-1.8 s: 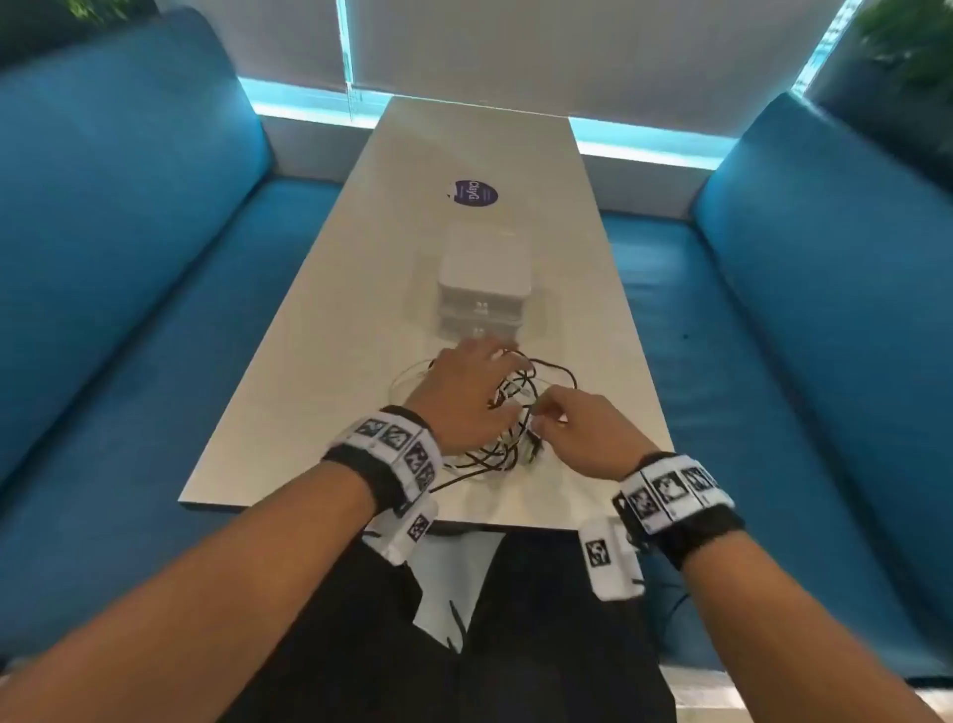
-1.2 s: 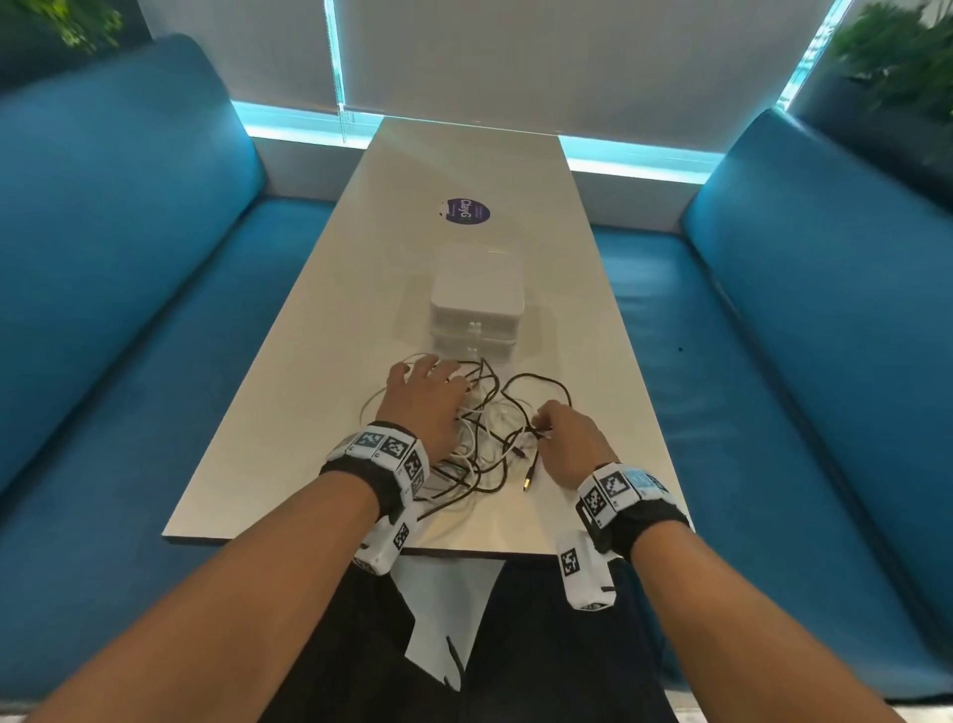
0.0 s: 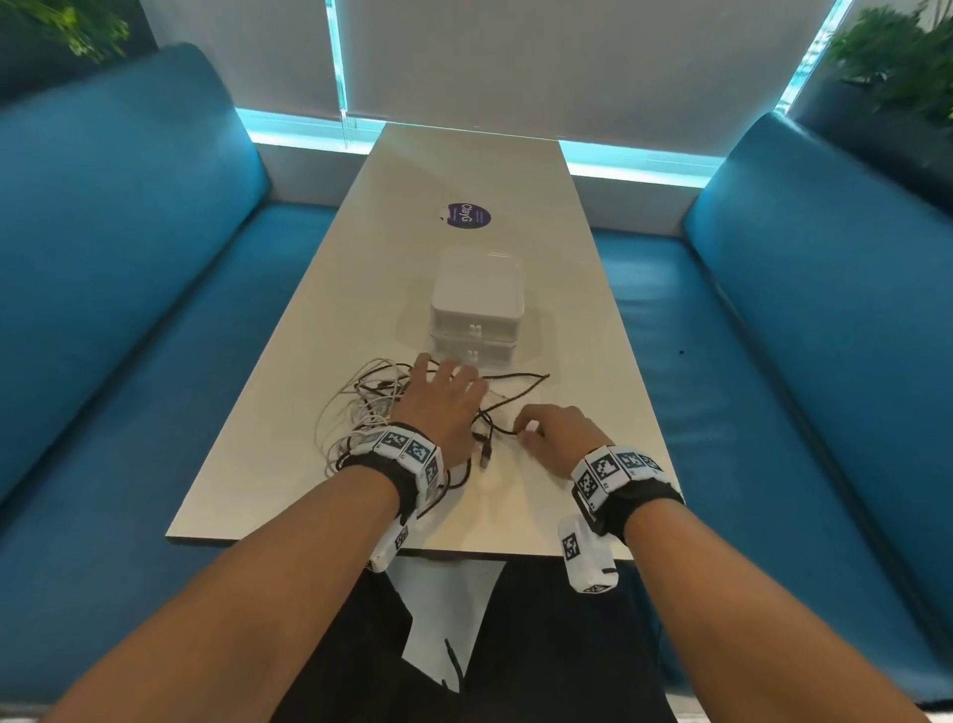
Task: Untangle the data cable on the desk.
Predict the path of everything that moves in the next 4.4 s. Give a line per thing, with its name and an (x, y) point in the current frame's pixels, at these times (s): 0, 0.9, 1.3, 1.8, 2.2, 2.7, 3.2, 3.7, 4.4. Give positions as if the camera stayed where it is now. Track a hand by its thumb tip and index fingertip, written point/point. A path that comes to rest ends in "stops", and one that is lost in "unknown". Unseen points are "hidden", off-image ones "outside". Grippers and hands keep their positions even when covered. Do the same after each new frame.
left hand: (467, 426)/(484, 384) (485, 408)/(478, 405) (490, 407)/(483, 408) (427, 396)/(475, 327) (454, 380)/(467, 352) (483, 377)/(494, 352) (472, 405)/(464, 396) (473, 424)/(468, 408) (462, 420)/(469, 403)
right hand: (523, 432)/(515, 433) (533, 372)/(535, 387) (517, 370)/(514, 381) (540, 386)/(545, 390) (543, 374)/(537, 370) (500, 364)/(492, 357) (505, 383)/(513, 391) (559, 384)/(563, 390) (526, 390)/(533, 397)

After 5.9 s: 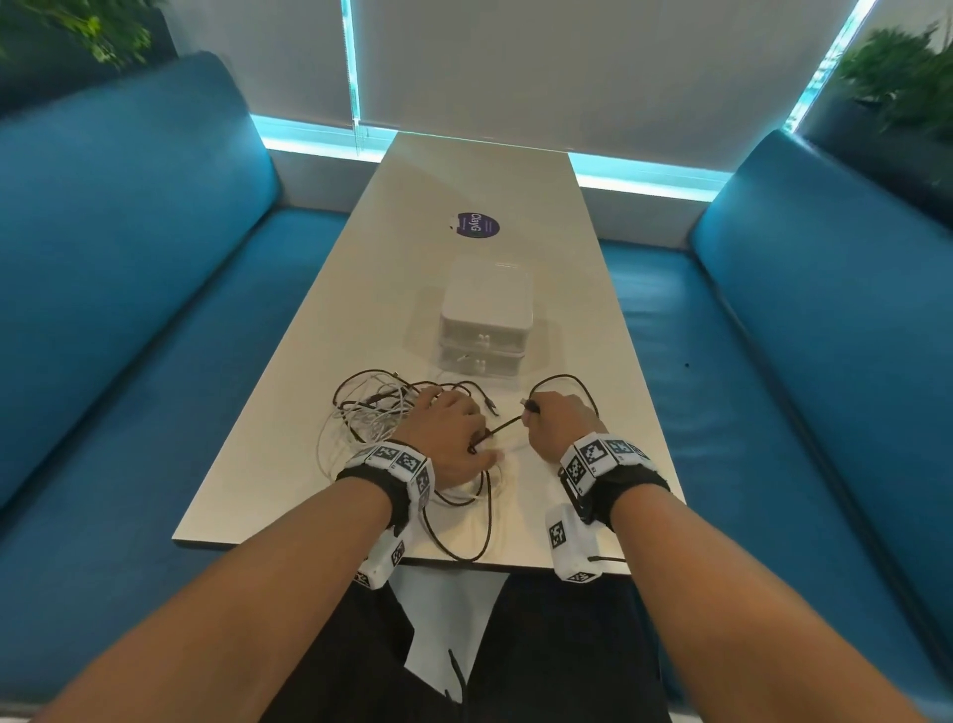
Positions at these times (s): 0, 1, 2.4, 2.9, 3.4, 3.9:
left hand: (497, 451)/(478, 441) (494, 419)/(489, 388) (488, 443)/(471, 445) (476, 444)/(466, 447) (480, 430)/(484, 431) (481, 456)/(479, 427)
right hand: (531, 410)/(533, 414) (530, 406)/(527, 416) (507, 429)/(514, 434) (532, 402)/(540, 406) (505, 418)/(506, 422) (526, 398)/(528, 407)

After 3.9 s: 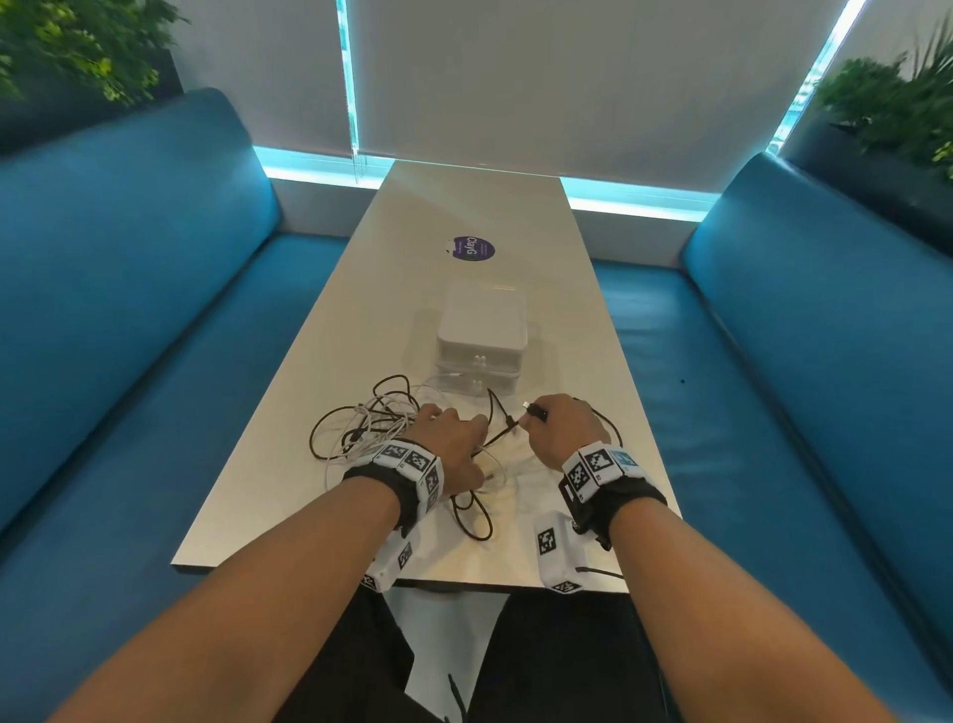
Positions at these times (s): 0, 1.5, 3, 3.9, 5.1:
tangled white cables: (378, 429) (380, 436) (411, 451) (395, 441) (397, 437)
left hand: (478, 475)/(476, 447) (483, 450)/(473, 466) (469, 441)/(475, 430) (479, 449)/(470, 450) (470, 450)/(460, 456)
right hand: (522, 417)/(524, 426) (522, 428)/(528, 422) (554, 432)/(562, 438) (547, 426)/(555, 433) (541, 432)/(545, 432)

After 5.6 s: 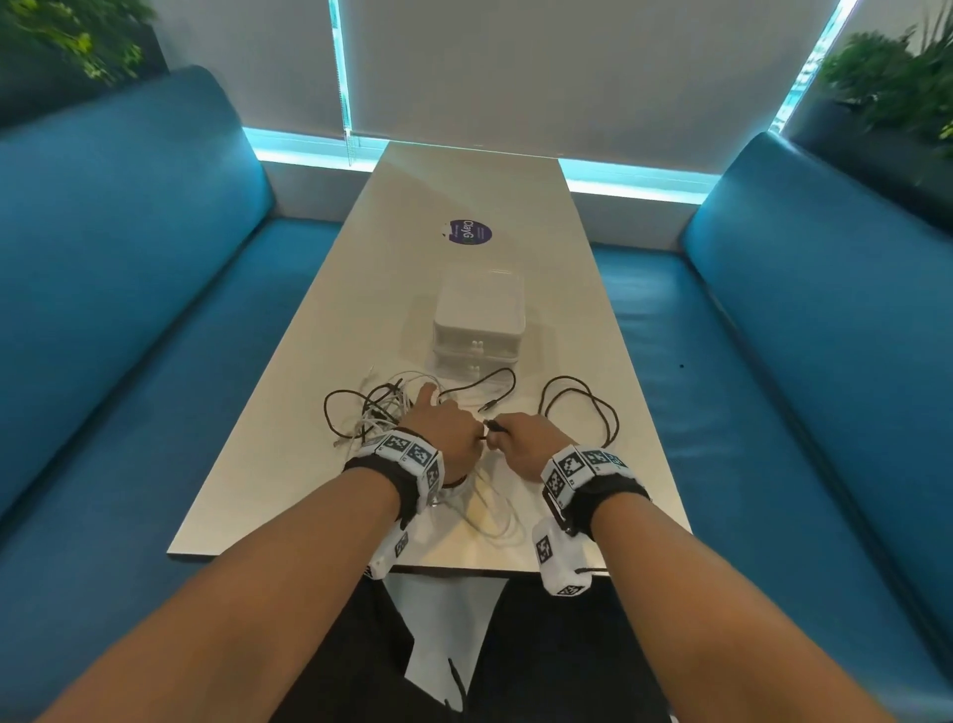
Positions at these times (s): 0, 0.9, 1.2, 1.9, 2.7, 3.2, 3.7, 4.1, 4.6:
black data cable: (499, 410) (520, 409) (502, 414) (512, 413) (494, 404) (495, 402) stops
tangled white cables: (410, 440) (437, 469) (435, 474) (451, 473) (446, 465) stops
left hand: (473, 435)/(467, 445) (473, 435)/(461, 440) (464, 443)/(448, 445) (451, 432)/(467, 408) (439, 409)/(436, 417) (458, 443)/(436, 429) (468, 411)/(461, 412) (461, 409)/(450, 407) (464, 427)/(445, 421)
right hand: (496, 435)/(496, 450) (487, 432)/(491, 441) (505, 423)/(500, 440) (484, 443)/(487, 434) (501, 426)/(504, 435) (486, 413)/(499, 428) (499, 416)/(504, 433) (502, 414)/(506, 433) (493, 410)/(500, 426)

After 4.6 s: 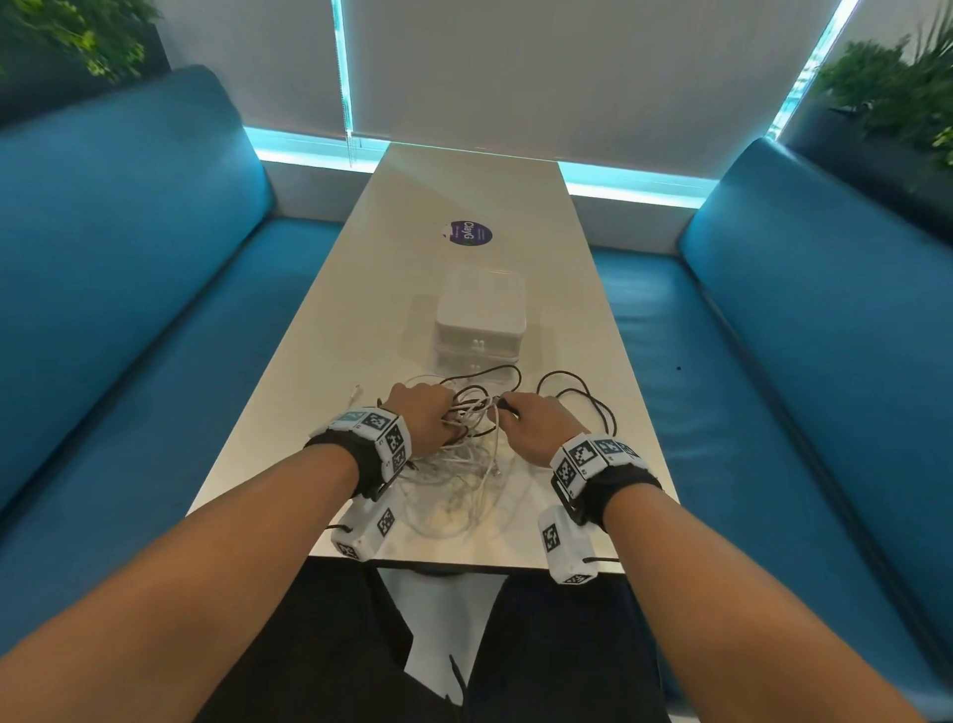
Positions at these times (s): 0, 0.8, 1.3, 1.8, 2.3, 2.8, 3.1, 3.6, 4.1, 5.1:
tangled white cables: (451, 462) (441, 460) (446, 473) (444, 467) (443, 481) (443, 469) (450, 464) (458, 474) stops
left hand: (466, 425)/(447, 418) (442, 427)/(445, 417) (457, 456)/(445, 398) (452, 433)/(454, 378) (458, 445)/(462, 383) (452, 438)/(445, 394) (452, 390)/(437, 367) (453, 418)/(473, 397) (454, 424)/(452, 403) (440, 414)/(447, 403)
right hand: (494, 408)/(501, 424) (503, 415)/(514, 430) (506, 409)/(512, 425) (512, 399)/(516, 378) (461, 434)/(449, 426) (469, 400)/(468, 405) (466, 413)/(480, 414) (463, 412)/(453, 396) (468, 409)/(471, 412) (463, 418)/(464, 416)

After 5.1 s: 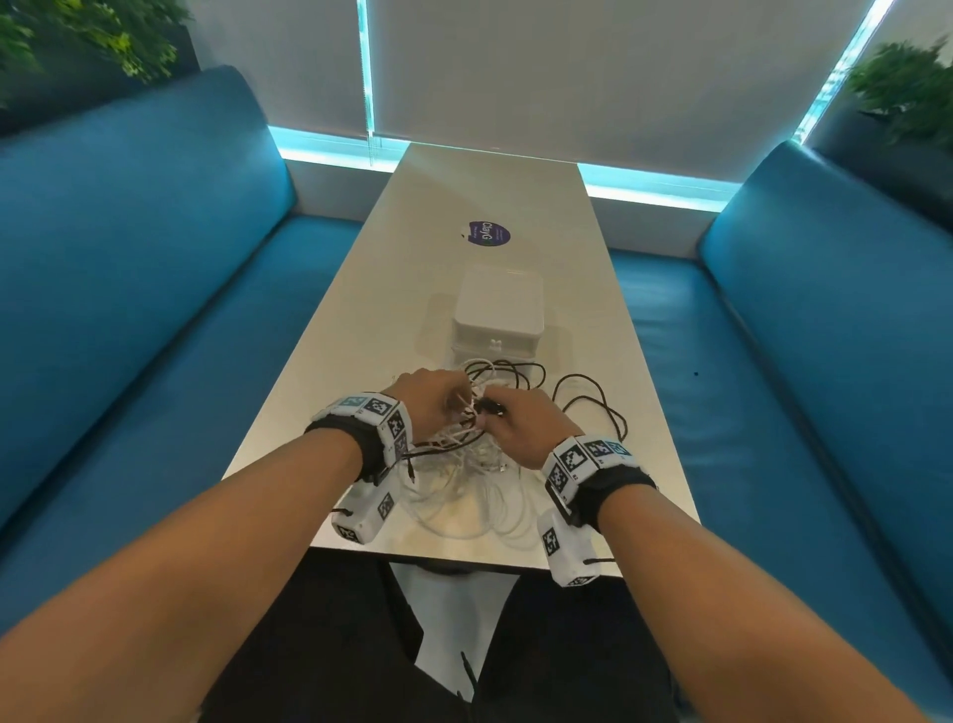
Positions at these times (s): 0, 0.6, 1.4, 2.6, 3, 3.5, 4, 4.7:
black data cable: (518, 391) (512, 393) (515, 393) (509, 404) (511, 406) (505, 408) (525, 408) (523, 407)
tangled white cables: (466, 474) (471, 467) (467, 487) (471, 463) (470, 462) (473, 455) (477, 468) (463, 464)
left hand: (456, 412)/(464, 402) (451, 407)/(450, 407) (445, 413)/(466, 419) (465, 398)/(457, 406) (461, 435)/(437, 427) (460, 420)/(450, 414) (520, 435)/(524, 404) (490, 439)/(495, 420)
right hand: (479, 417)/(481, 416) (490, 398)/(501, 409) (475, 422)/(475, 414) (529, 412)/(540, 430) (525, 420)/(542, 430) (536, 419)/(547, 422) (521, 414)/(542, 429) (540, 408)/(543, 407)

